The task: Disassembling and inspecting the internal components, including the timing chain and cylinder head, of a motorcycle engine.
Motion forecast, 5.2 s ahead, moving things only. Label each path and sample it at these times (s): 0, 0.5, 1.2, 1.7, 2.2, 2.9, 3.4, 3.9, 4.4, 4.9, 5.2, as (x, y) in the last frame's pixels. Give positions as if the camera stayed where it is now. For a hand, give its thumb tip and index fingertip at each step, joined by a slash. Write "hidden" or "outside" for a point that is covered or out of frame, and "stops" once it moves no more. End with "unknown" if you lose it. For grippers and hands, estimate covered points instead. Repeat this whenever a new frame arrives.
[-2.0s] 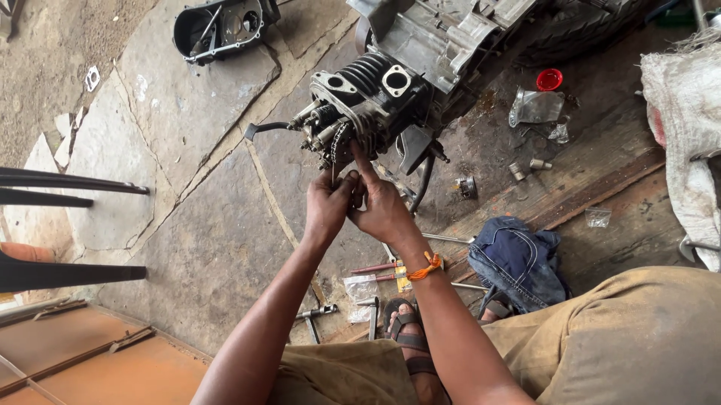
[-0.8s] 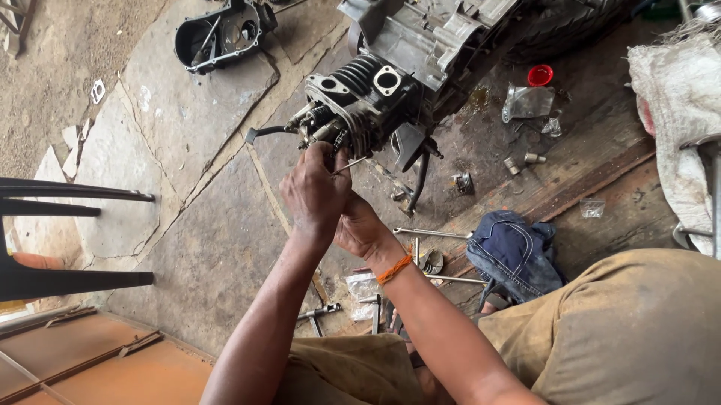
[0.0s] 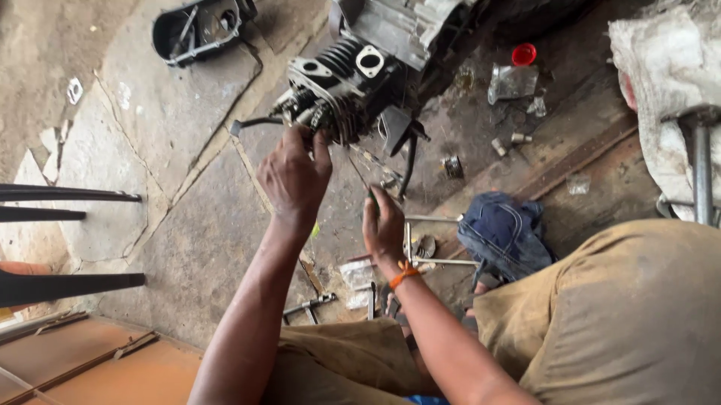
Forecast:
green-handled screwdriver: (365, 183) (363, 175) (368, 174) (362, 170) (358, 169) (357, 169) (356, 174) (353, 173) (351, 167) (340, 161) (339, 164)
left hand: (320, 131)/(306, 134) (325, 136)/(313, 141) (322, 142)/(312, 142) (323, 142)/(313, 140) (323, 142)/(311, 139) (323, 150)/(315, 150) (323, 149)/(318, 147) (320, 145)/(313, 145) stops
right hand: (372, 200)/(365, 194) (368, 187)/(365, 167) (372, 186)/(370, 166) (365, 181)/(364, 158) (356, 174)/(357, 161) (355, 172)/(356, 160) (352, 178)/(356, 162) (350, 177)/(352, 165) (354, 174)/(344, 171) (351, 161)/(332, 163) (346, 174)/(333, 173)

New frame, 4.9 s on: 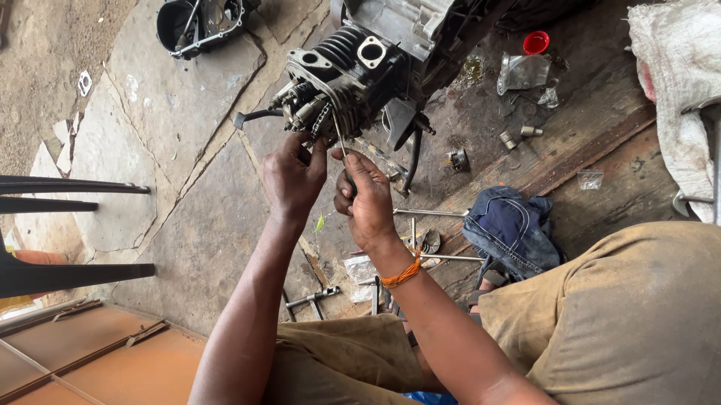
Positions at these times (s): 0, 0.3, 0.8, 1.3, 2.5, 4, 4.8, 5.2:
green-handled screwdriver: (344, 154) (342, 157) (351, 161) (360, 151) (357, 161) (350, 170) (369, 162) (365, 157)
right hand: (354, 155)/(335, 156) (350, 168)/(336, 166) (359, 171)/(355, 167) (362, 157)/(357, 154) (354, 167)/(356, 156) (352, 176)/(357, 172) (367, 168)/(369, 161) (363, 162)/(364, 153)

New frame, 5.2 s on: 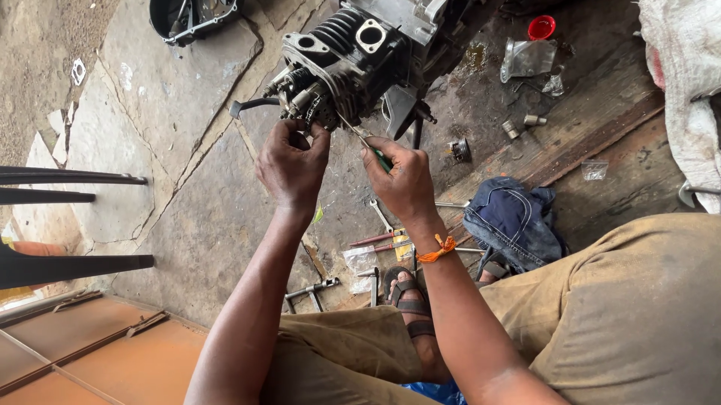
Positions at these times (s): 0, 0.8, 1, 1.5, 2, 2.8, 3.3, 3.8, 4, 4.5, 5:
green-handled screwdriver: (367, 145) (369, 138) (373, 136) (373, 134) (377, 142) (370, 138) (365, 134) (353, 136) (361, 128) (369, 133) (367, 135)
left hand: (317, 127)/(304, 134) (320, 123)/(272, 93) (322, 118)/(281, 89) (318, 117)/(281, 89) (318, 122)/(281, 87) (322, 112)/(288, 84) stops
right hand: (365, 150)/(366, 141) (369, 142)/(370, 130) (373, 138)/(373, 126) (373, 136)/(373, 126) (381, 147)/(379, 138) (372, 141)/(371, 129) (366, 140)/(367, 127) (355, 140)/(357, 130) (361, 128)/(363, 115) (371, 135)/(369, 126) (376, 134)/(360, 143)

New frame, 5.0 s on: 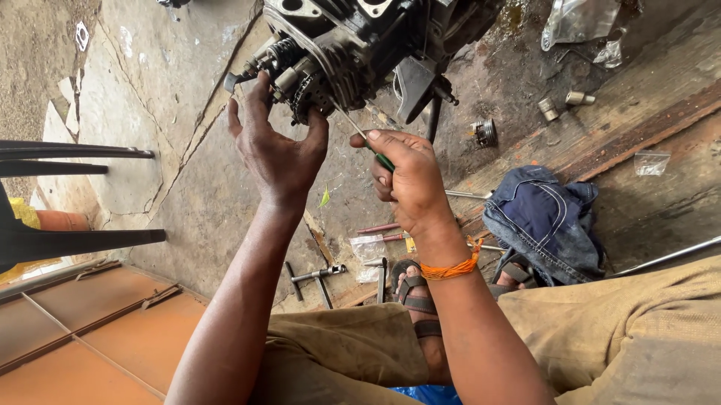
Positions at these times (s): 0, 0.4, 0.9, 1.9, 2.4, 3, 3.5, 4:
green-handled screwdriver: (363, 136) (360, 139) (357, 142) (352, 136) (354, 136) (354, 135) (357, 134) (374, 107)
left hand: (313, 109)/(264, 70) (312, 111)/(264, 73) (313, 112)/(264, 71) (314, 110)/(266, 70) (314, 110)/(266, 69) (313, 111)/(265, 71) (310, 112)/(266, 74) (305, 127)/(253, 74)
right hand: (374, 135)/(354, 146) (371, 138)/(352, 148) (368, 137)/(350, 149) (351, 142)/(357, 131) (353, 138)/(351, 131) (353, 138)/(354, 134) (358, 139)/(359, 131) (376, 127)/(373, 131)

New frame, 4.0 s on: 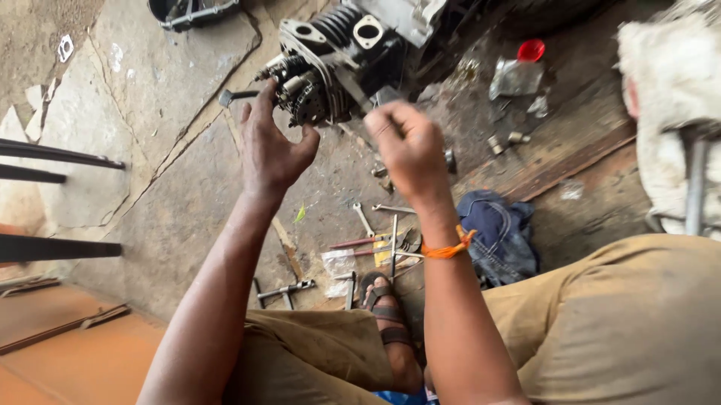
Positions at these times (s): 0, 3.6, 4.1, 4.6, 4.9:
green-handled screwdriver: (366, 105) outside outside stops
right hand: (368, 120)/(363, 125) (696, 299)/(705, 294) outside outside outside

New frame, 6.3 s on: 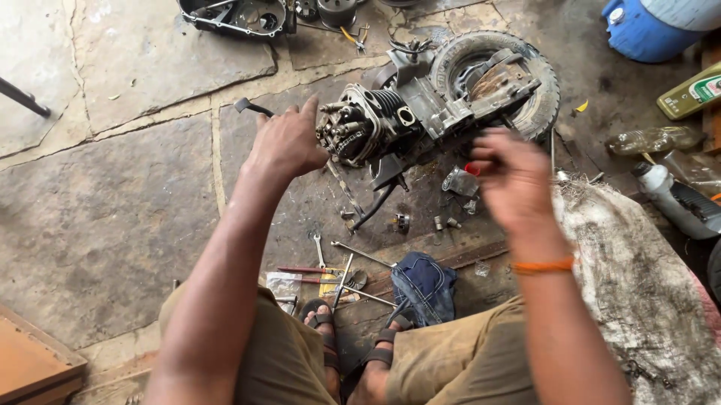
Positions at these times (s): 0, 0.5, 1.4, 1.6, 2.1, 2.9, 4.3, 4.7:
left hand: (310, 154)/(314, 87) (289, 156)/(287, 141) (273, 162)/(276, 150) (274, 161)/(276, 148) (272, 162)/(279, 146) (273, 167)/(278, 159) (279, 175)/(284, 167) (278, 173)/(281, 167)
right hand: (493, 139)/(497, 135) (357, 156)/(361, 151) (354, 146)/(349, 150) (354, 144)/(347, 150) (350, 149)/(351, 148) (354, 148)/(344, 156) (354, 146)/(347, 157) (358, 168)/(355, 174)

